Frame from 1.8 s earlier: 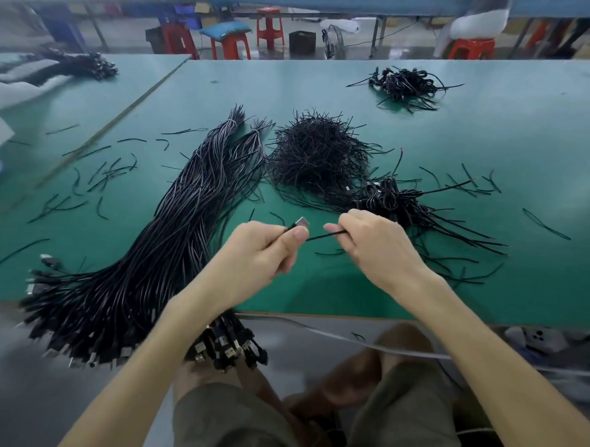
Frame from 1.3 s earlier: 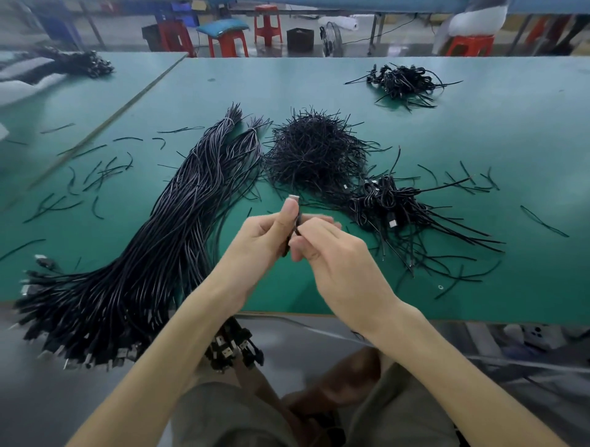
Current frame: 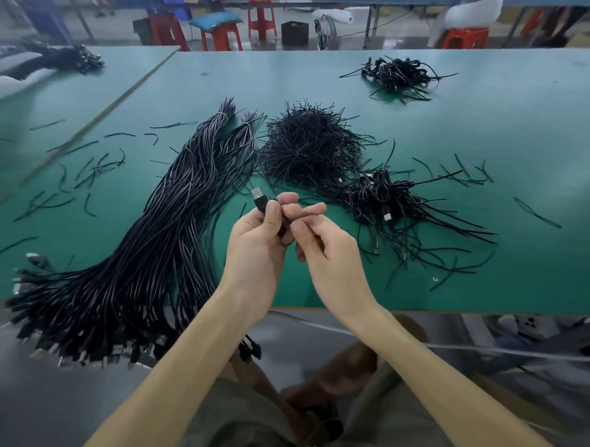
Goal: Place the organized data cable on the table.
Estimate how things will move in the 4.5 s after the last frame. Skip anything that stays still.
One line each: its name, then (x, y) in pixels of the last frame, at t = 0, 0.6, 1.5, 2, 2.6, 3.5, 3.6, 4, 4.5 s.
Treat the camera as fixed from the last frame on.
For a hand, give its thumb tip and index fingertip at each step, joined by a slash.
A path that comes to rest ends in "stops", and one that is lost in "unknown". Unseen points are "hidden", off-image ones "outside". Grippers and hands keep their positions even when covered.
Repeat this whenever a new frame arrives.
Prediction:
black USB data cable: (275, 214) (283, 206) (282, 230) (280, 244) (252, 207) (250, 207) (249, 206) (253, 208) (260, 212)
black twist tie: hidden hidden hidden hidden hidden hidden hidden (292, 188) (256, 226)
left hand: (278, 203)/(299, 205) (282, 199)/(292, 221) (277, 230)/(283, 233) (293, 240)/(285, 246) (242, 206)/(251, 228) (242, 207)/(252, 226) (241, 206)/(251, 226) (243, 206)/(252, 229) (249, 204)/(252, 235)
right hand: (294, 223)/(282, 234) (292, 245)/(287, 198) (277, 254)/(283, 208) (299, 251)/(294, 250) (305, 152)/(309, 138) (301, 157)/(305, 158) (306, 158)/(308, 161) (303, 192)/(308, 199) (263, 228)/(267, 240)

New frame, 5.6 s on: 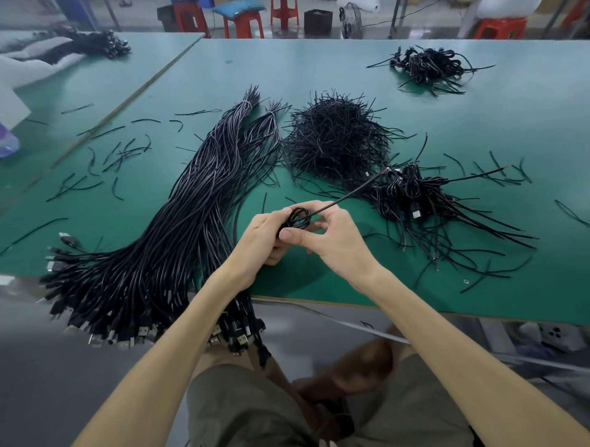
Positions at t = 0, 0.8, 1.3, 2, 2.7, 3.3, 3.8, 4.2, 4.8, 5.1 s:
black USB data cable: (295, 220) (283, 217) (280, 214) (296, 210) (304, 207) (317, 177) (325, 179) (317, 204) (307, 215) (307, 215)
black twist tie: hidden hidden hidden (301, 212) hidden hidden hidden hidden (314, 218) (313, 219)
left hand: (290, 207)/(314, 221) (278, 211)/(272, 235) (274, 207)/(267, 233) (284, 205)/(301, 214) (293, 211)/(310, 190) (299, 166)/(312, 172) (312, 170)/(312, 199) (317, 190)/(314, 215) (301, 246)/(325, 188) (309, 217)/(323, 218)
right hand: (278, 232)/(286, 213) (286, 229)/(297, 227) (284, 225)/(287, 246) (304, 215)/(309, 238) (313, 204)/(330, 227) (319, 194)/(334, 215) (323, 202)/(339, 219) (325, 214)/(335, 227) stops

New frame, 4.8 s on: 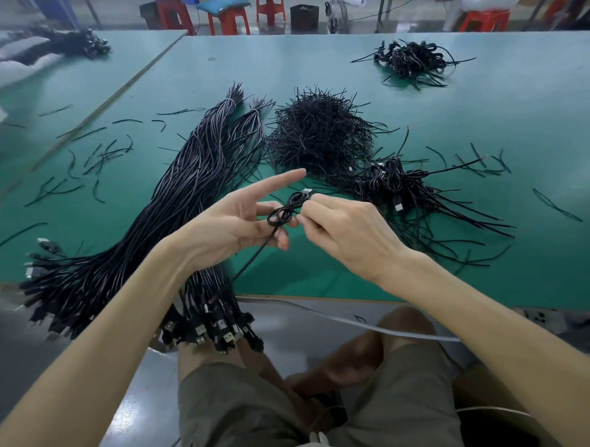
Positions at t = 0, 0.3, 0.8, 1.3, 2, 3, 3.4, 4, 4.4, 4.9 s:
black USB data cable: (287, 210) (286, 211) (288, 228) (289, 228) (295, 215) (296, 210) (297, 206) (289, 202) (298, 211) (336, 208)
black twist tie: (293, 213) (293, 214) (301, 222) (301, 226) (304, 214) (301, 216) (299, 216) hidden hidden hidden
left hand: (281, 242)/(304, 183) (288, 212)/(302, 213) (304, 204)/(290, 240) (301, 211)/(296, 238) (295, 227)/(303, 180) (300, 210)/(295, 218) (295, 209)/(293, 221) (284, 201)/(308, 204) (300, 212)/(307, 230) (282, 208)/(300, 231)
right hand: (304, 211)/(313, 223) (301, 211)/(313, 223) (311, 216)/(323, 230) (307, 228)/(316, 235) (310, 220)/(310, 231) (310, 218)/(319, 224) (306, 217)/(312, 222) (296, 209)/(307, 215) (297, 219)/(319, 185) (337, 206)/(336, 199)

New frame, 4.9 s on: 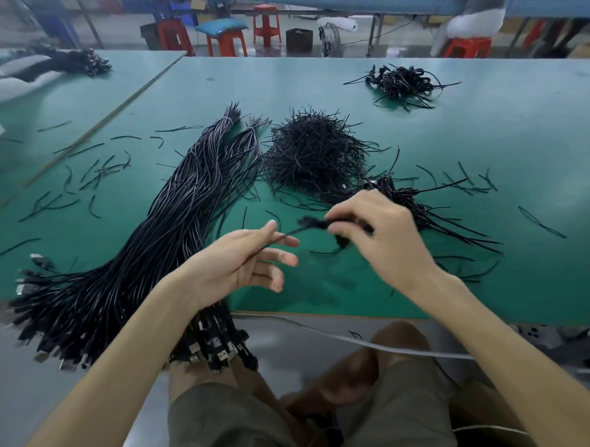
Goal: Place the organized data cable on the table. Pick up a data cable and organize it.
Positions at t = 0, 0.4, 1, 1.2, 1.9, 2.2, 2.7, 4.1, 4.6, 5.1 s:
black USB data cable: (330, 226) (396, 194) (382, 189) hidden hidden hidden hidden hidden hidden hidden
black USB data cable: hidden hidden hidden hidden (306, 193) (310, 206) (286, 207) (280, 238) (293, 254) (277, 261)
left hand: (278, 225)/(295, 248) (229, 241)/(211, 230) (195, 233)/(182, 245) (211, 230)/(200, 245) (255, 204)/(274, 208) (257, 217)/(274, 208) (257, 206)/(279, 178) (271, 204)/(316, 201) (312, 256)/(316, 292) (258, 204)/(254, 252)
right hand: (331, 224)/(330, 217) (389, 196)/(405, 185) (361, 218)/(361, 198) (349, 229)/(346, 209) (404, 202)/(385, 210) (356, 227)/(360, 211) (322, 241)/(316, 234) (293, 245)/(306, 279) (299, 205)/(338, 234) (318, 197)/(350, 234)

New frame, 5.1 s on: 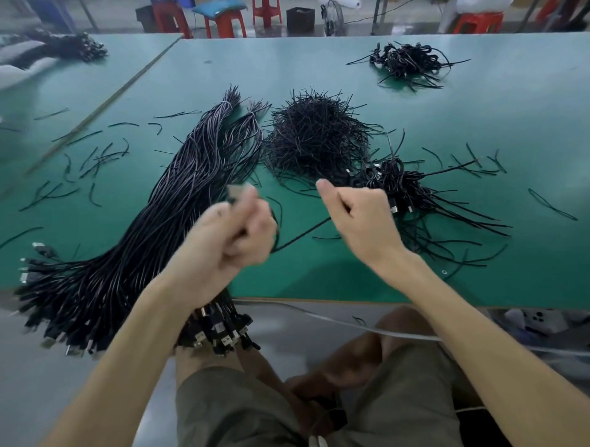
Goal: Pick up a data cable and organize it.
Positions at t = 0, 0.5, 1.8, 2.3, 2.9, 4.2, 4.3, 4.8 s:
black USB data cable: (278, 246) (264, 219) (289, 241) (309, 228) (294, 240) (303, 232) (303, 231) (307, 221)
left hand: (258, 187)/(255, 236) (247, 180)/(277, 176) (303, 256)/(310, 267) (306, 245)/(315, 241) (298, 250)/(298, 233) (297, 221)/(296, 227) (298, 223)/(290, 232) (298, 220)/(288, 226)
right hand: (321, 181)/(353, 218) (287, 226)/(306, 261) (279, 274)/(273, 231) (301, 253)/(299, 220) (323, 255)/(296, 242) (315, 237)/(306, 228) (315, 233)/(308, 229) (313, 234)/(311, 223)

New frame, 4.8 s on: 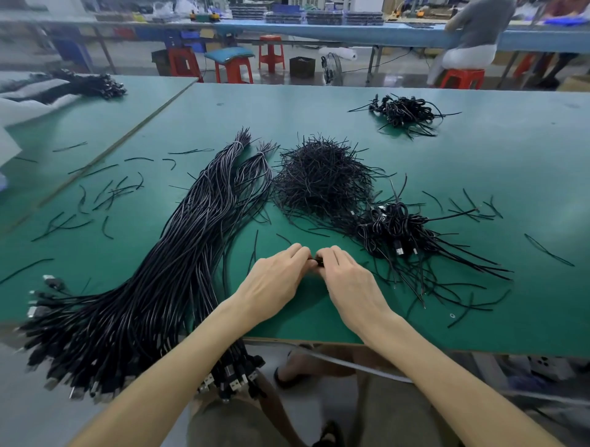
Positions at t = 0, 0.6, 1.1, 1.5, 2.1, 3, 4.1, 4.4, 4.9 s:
black USB data cable: (317, 261) (315, 260) (274, 220) (275, 218) (279, 221) (294, 229) (302, 242) (295, 240) (290, 237)
black twist tie: hidden hidden hidden hidden (315, 204) (293, 241) hidden hidden (289, 245)
left hand: (309, 260)/(298, 265) (309, 259)/(298, 265) (267, 222)/(275, 240) (269, 222)/(277, 239) (271, 224)/(280, 244) (284, 228)/(286, 250) (291, 236)/(296, 258) (281, 233)/(286, 257) (277, 232)/(278, 256)
right hand: (322, 273)/(321, 263) (318, 266)/(318, 255) (309, 185)/(322, 184) (310, 190)/(319, 190) (319, 199)/(322, 204) (294, 245)/(299, 249) (285, 251)/(283, 231) (287, 250)/(290, 242) (294, 248)/(293, 247)

